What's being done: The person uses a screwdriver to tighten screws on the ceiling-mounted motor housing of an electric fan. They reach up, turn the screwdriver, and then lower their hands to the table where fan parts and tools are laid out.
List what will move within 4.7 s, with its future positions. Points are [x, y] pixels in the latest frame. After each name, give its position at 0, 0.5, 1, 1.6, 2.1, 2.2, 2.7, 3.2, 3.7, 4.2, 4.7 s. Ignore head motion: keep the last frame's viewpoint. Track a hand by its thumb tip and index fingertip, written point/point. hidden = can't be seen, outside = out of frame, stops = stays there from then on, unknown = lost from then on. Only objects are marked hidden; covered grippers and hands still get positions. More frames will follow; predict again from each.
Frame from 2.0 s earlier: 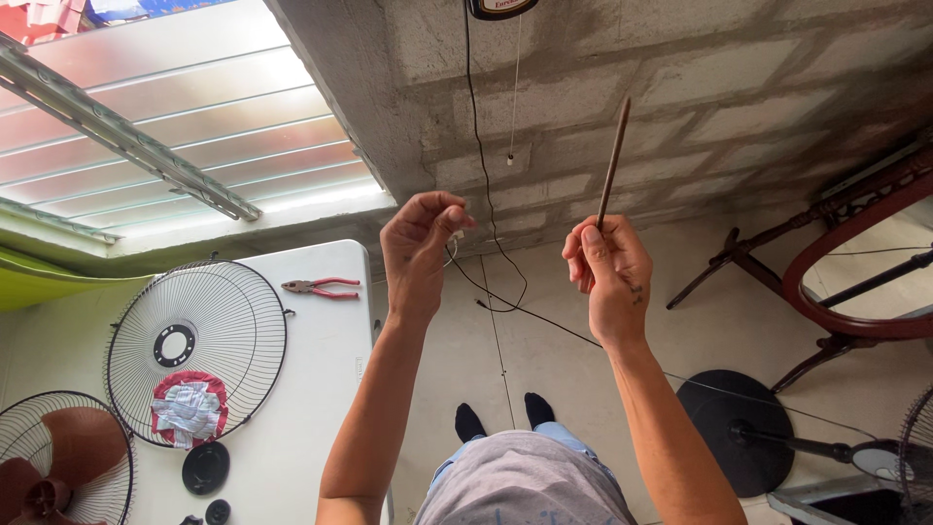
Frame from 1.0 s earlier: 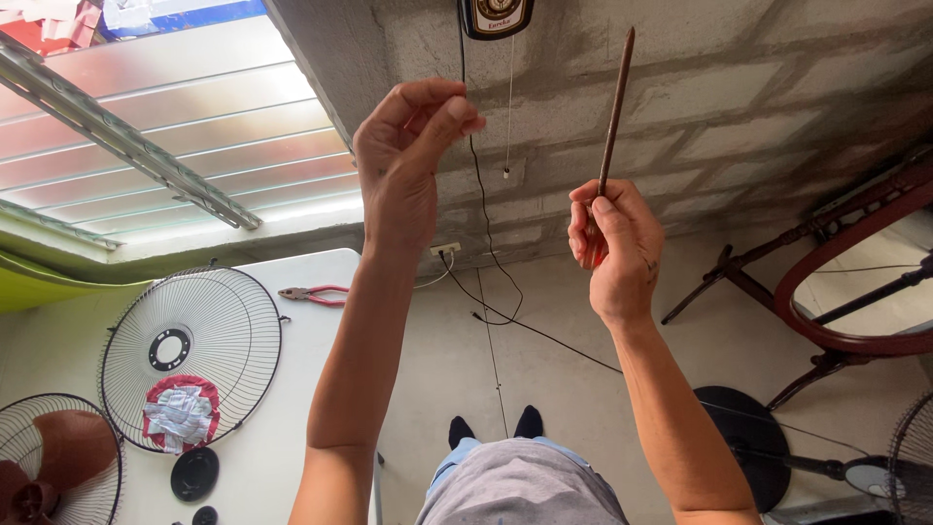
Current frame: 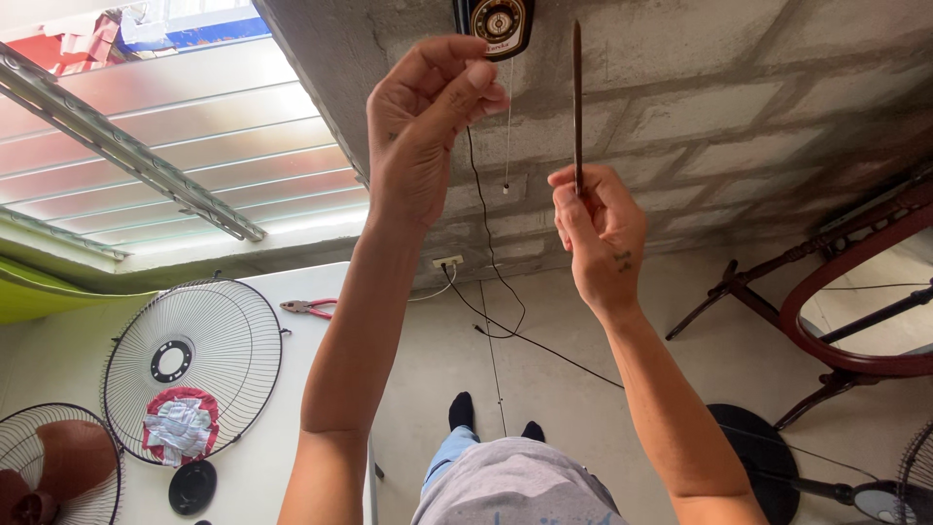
red-handled screwdriver: [579, 160] [542, 38] outside outside outside outside [423, 0] outside outside outside outside
left hand: [479, 75]/[480, 52] [460, 10]/[478, 8] outside outside outside outside outside outside outside outside outside
right hand: [561, 187]/[553, 187] [506, 42]/[508, 35] outside [460, 34]/[459, 11] [462, 15]/outside [459, 8]/outside outside outside outside outside outside

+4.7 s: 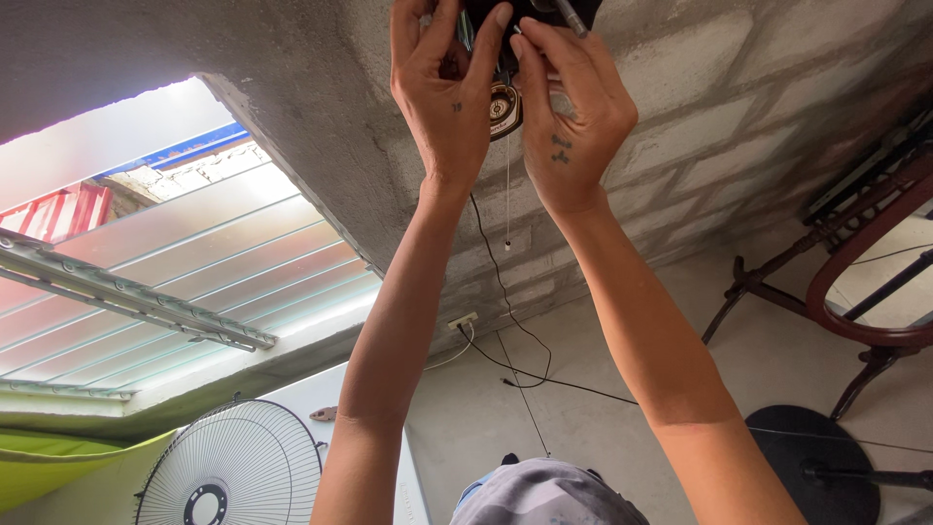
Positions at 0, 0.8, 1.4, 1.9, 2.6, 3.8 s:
right hand: [522, 43]/[522, 28] [526, 13]/outside [516, 11]/outside [522, 10]/outside [519, 9]/outside [512, 8]/outside

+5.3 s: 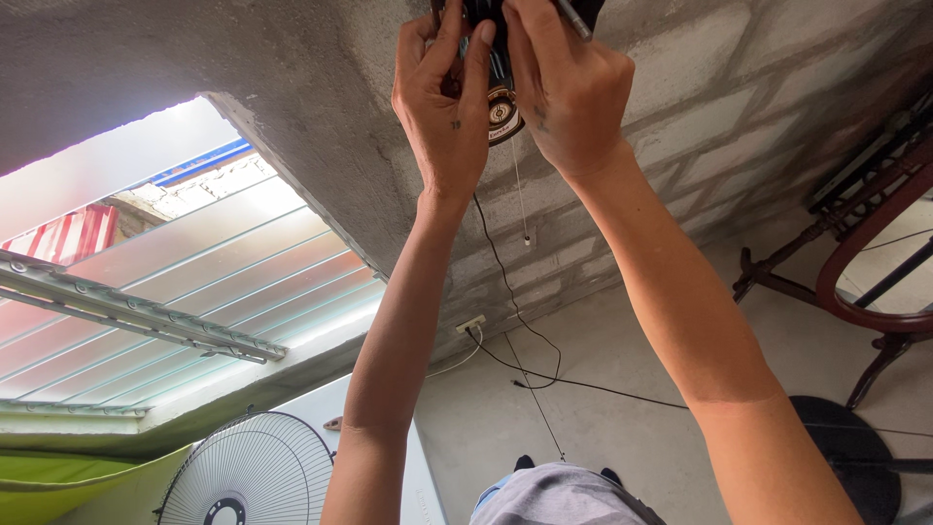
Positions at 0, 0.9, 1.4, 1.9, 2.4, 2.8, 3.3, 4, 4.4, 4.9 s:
red-handled screwdriver: [449, 76] [446, 76] [446, 74] [443, 75] [443, 78] [443, 84] [439, 88] [517, 127] [553, 131] [592, 130]
left hand: [484, 35]/outside [482, 32]/outside [481, 32]/outside [479, 34]/outside [476, 36]/outside [471, 42]/[454, 4] [463, 48]/[440, 4] [496, 77]/[472, 21] [523, 113]/[498, 57] [458, 61]/[438, 29]
right hand: [510, 9]/outside [513, 10]/outside [508, 7]/outside [505, 7]/outside [504, 7]/outside [503, 18]/outside [504, 69]/[507, 39] [523, 170]/[541, 136] [576, 185]/[600, 155] [604, 172]/[628, 146]

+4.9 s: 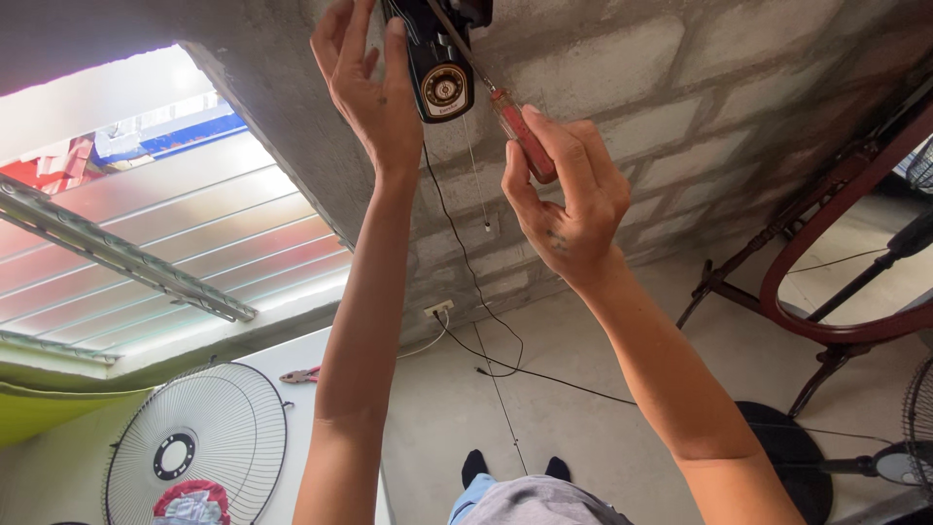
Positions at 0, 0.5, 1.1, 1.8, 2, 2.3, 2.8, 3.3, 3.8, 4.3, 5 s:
red-handled screwdriver: [497, 95] [496, 80] [497, 77] [487, 72] [470, 60] [470, 70] [473, 58] [468, 59] [475, 58] [482, 67] [473, 72]
left hand: [398, 27]/outside [439, 4]/outside outside outside outside outside outside outside [449, 14]/outside [497, 74]/[483, 56] [488, 75]/[480, 50]
right hand: [513, 139]/[528, 112] [511, 119]/[523, 94] [511, 116]/[525, 93] [500, 114]/[505, 82] [482, 105]/[478, 71] [468, 102]/[463, 79] [475, 102]/[475, 74] [471, 106]/[478, 75] [464, 91]/[491, 84] [452, 109]/[502, 111] [483, 133]/[476, 111]

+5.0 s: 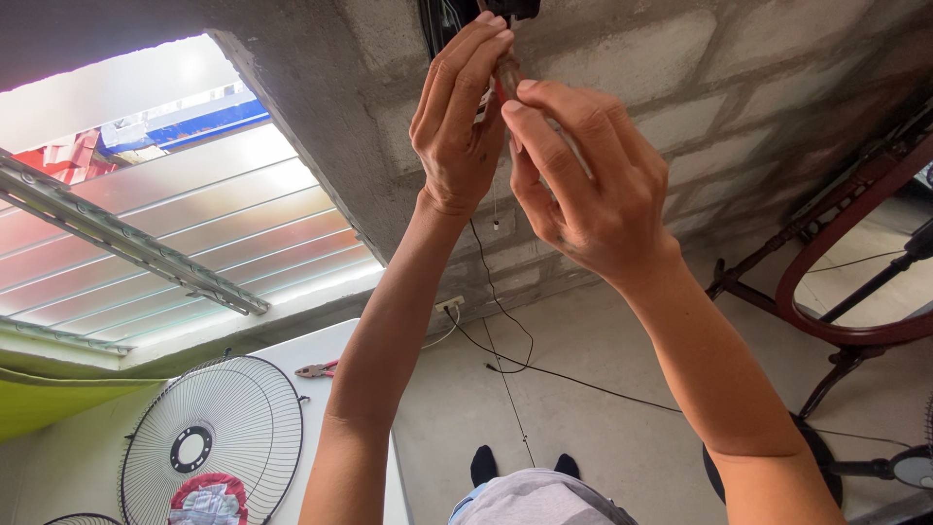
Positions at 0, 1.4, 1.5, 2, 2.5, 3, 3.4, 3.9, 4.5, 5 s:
red-handled screwdriver: [504, 61] [499, 70] stops
left hand: [515, 65]/[510, 37] [544, 87]/[514, 62] [538, 88]/[513, 62] [520, 81]/[512, 48] [550, 102]/[499, 65] [548, 98]/[502, 81] [546, 95]/[514, 73] [524, 95]/[512, 63] [522, 90]/[511, 57] [531, 87]/[504, 59]
right hand: [515, 127]/[512, 103] [463, 157]/[545, 132] [464, 158]/[541, 121] [509, 131]/[503, 110] [485, 136]/[530, 127] [472, 136]/[556, 165] [463, 172]/[557, 176] [477, 143]/[498, 114] [491, 125]/[514, 114] [497, 129]/[498, 112]

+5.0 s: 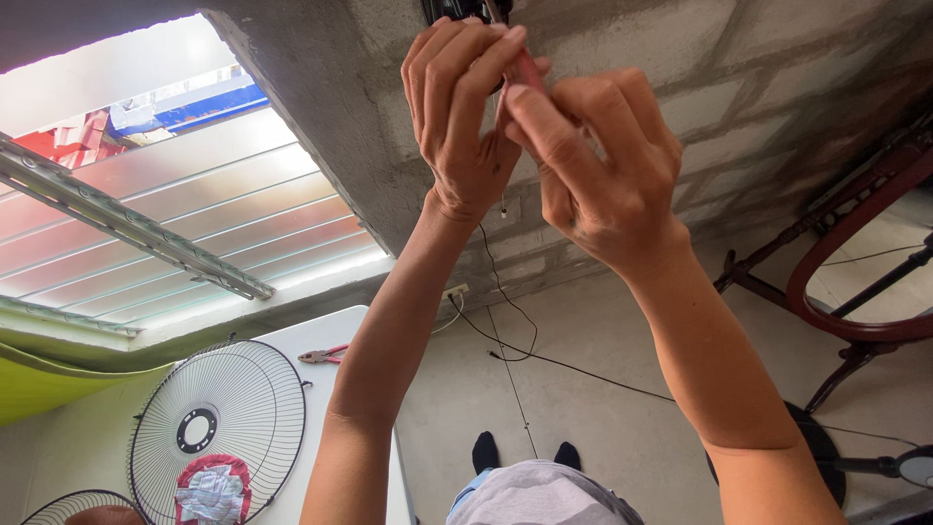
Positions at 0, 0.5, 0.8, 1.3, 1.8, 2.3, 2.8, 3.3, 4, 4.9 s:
red-handled screwdriver: [515, 55] [508, 56] [510, 54] [509, 57] [518, 73] [574, 67] [576, 54] [575, 50] [577, 52] [584, 69]
left hand: [547, 71]/[520, 40] [562, 72]/[507, 51] [554, 72]/[513, 47] [559, 73]/[506, 57] [548, 88]/[515, 70] [574, 82]/[566, 68] [573, 68]/[572, 52] [570, 63]/[571, 48] [578, 69]/[571, 57] [579, 85]/[577, 69]
right hand: [512, 116]/[514, 98] [510, 121]/[486, 107] [514, 117]/[504, 95] [512, 130]/[496, 111] [516, 142]/[527, 107] [572, 130]/[590, 108] [578, 118]/[599, 94] [576, 111]/[597, 85] [581, 121]/[598, 96] [594, 138]/[596, 118]

